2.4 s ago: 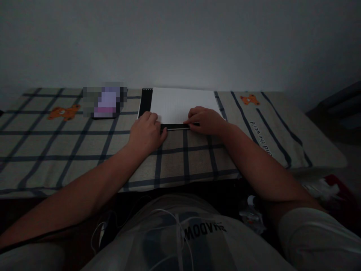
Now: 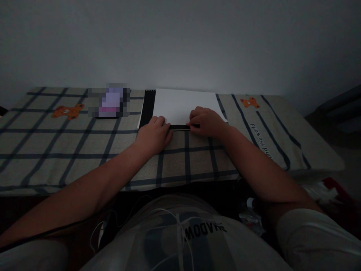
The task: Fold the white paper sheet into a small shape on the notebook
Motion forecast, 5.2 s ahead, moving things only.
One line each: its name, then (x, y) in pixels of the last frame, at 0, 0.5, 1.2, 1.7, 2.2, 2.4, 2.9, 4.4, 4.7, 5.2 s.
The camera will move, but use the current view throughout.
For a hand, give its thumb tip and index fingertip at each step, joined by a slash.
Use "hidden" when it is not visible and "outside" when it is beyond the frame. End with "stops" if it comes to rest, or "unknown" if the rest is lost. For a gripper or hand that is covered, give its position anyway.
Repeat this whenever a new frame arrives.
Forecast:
white paper sheet: (188, 108) (186, 107) (177, 108) (177, 109) (177, 109) (177, 109) (172, 108) stops
left hand: (172, 131)/(169, 128) (166, 127)/(162, 129) (180, 140)/(186, 132) stops
right hand: (190, 126)/(189, 129) (196, 122)/(196, 124) (187, 126)/(188, 128) (188, 125)/(189, 126) (187, 125)/(188, 126) (188, 125)/(188, 124) (187, 124)/(189, 124) (195, 128)/(195, 130) (199, 124)/(198, 126) (200, 126)/(200, 127)

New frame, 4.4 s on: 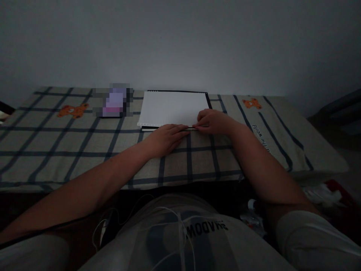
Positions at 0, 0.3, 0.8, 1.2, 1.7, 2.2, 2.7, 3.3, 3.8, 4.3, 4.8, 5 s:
left hand: (182, 140)/(189, 133) (182, 140)/(189, 133) (182, 140)/(190, 133) (182, 140)/(190, 133) (183, 140)/(191, 132) (199, 145)/(202, 135) (199, 145)/(202, 135) (204, 144)/(207, 132) stops
right hand: (196, 128)/(196, 130) (201, 124)/(200, 126) (202, 126)/(202, 127) (202, 124)/(201, 126) (202, 124)/(201, 126) (202, 124)/(200, 126) (207, 124)/(205, 126) stops

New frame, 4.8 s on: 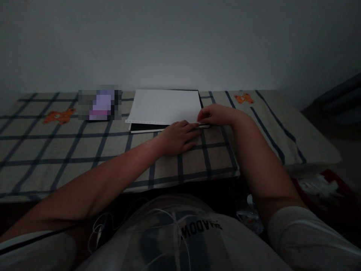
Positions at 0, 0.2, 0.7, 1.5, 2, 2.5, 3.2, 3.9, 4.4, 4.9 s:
left hand: (196, 144)/(201, 133) (196, 144)/(201, 132) (196, 149)/(200, 132) (196, 149)/(200, 132) (196, 149)/(200, 132) (196, 149)/(200, 132) (190, 148)/(192, 132) (180, 148)/(182, 131) (173, 148)/(175, 131) (170, 145)/(172, 131)

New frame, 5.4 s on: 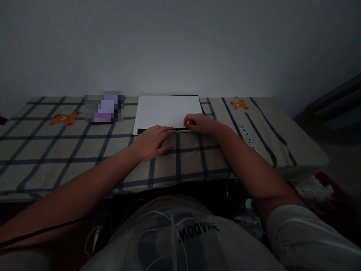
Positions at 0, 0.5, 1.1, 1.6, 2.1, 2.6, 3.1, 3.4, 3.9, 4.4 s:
left hand: (174, 146)/(175, 132) (162, 145)/(161, 132) (162, 147)/(161, 132) (164, 137)/(167, 135) (162, 135)/(164, 135) (167, 132)/(164, 133) (177, 126)/(174, 124) (174, 124)/(173, 125) (176, 121)/(175, 123) (173, 118)/(172, 119)
right hand: (188, 126)/(185, 127) (188, 126)/(185, 127) (183, 128)/(181, 127) (181, 128)/(180, 130) (187, 125)/(184, 127) (185, 126)/(184, 128) (185, 125)/(184, 128) (184, 123)/(182, 125) (183, 121)/(180, 122) (187, 118)/(185, 119)

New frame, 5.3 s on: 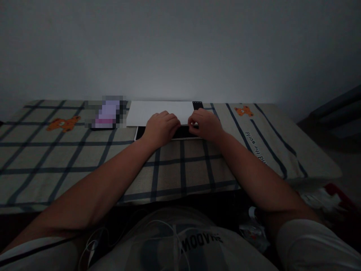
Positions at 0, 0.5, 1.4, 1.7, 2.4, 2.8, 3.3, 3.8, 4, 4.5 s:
white paper sheet: (161, 113) (159, 111) (162, 115) (162, 115) (170, 111) (171, 114) (175, 111) (175, 111) (177, 110) (178, 112)
left hand: (178, 125)/(177, 126) (176, 124)/(174, 125) (181, 128)/(180, 130) (181, 127)/(180, 130) (178, 123)/(174, 124) (180, 126)/(177, 127) (177, 122)/(173, 123) (174, 121)/(171, 123) (171, 120)/(169, 121) (175, 124)/(172, 125)

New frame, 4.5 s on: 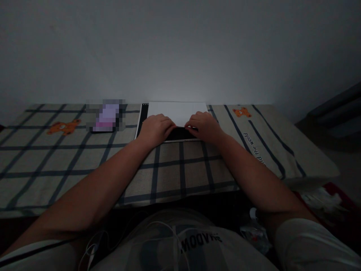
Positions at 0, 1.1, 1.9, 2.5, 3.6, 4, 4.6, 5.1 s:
white paper sheet: (178, 114) (182, 115) (187, 113) (190, 114) (192, 120) (196, 121) stops
left hand: (175, 126)/(172, 127) (176, 127)/(174, 128) (166, 121)/(165, 122) (157, 116)/(156, 117) (165, 116)/(164, 119) (168, 121)/(165, 123) (169, 124)/(168, 125) (171, 125)/(168, 126)
right hand: (188, 127)/(186, 128) (187, 126)/(187, 128) (194, 120)/(194, 123) (201, 118)/(201, 120) (181, 122)/(181, 125) (169, 118)/(168, 123) (170, 123)/(171, 124) (169, 125)/(171, 125)

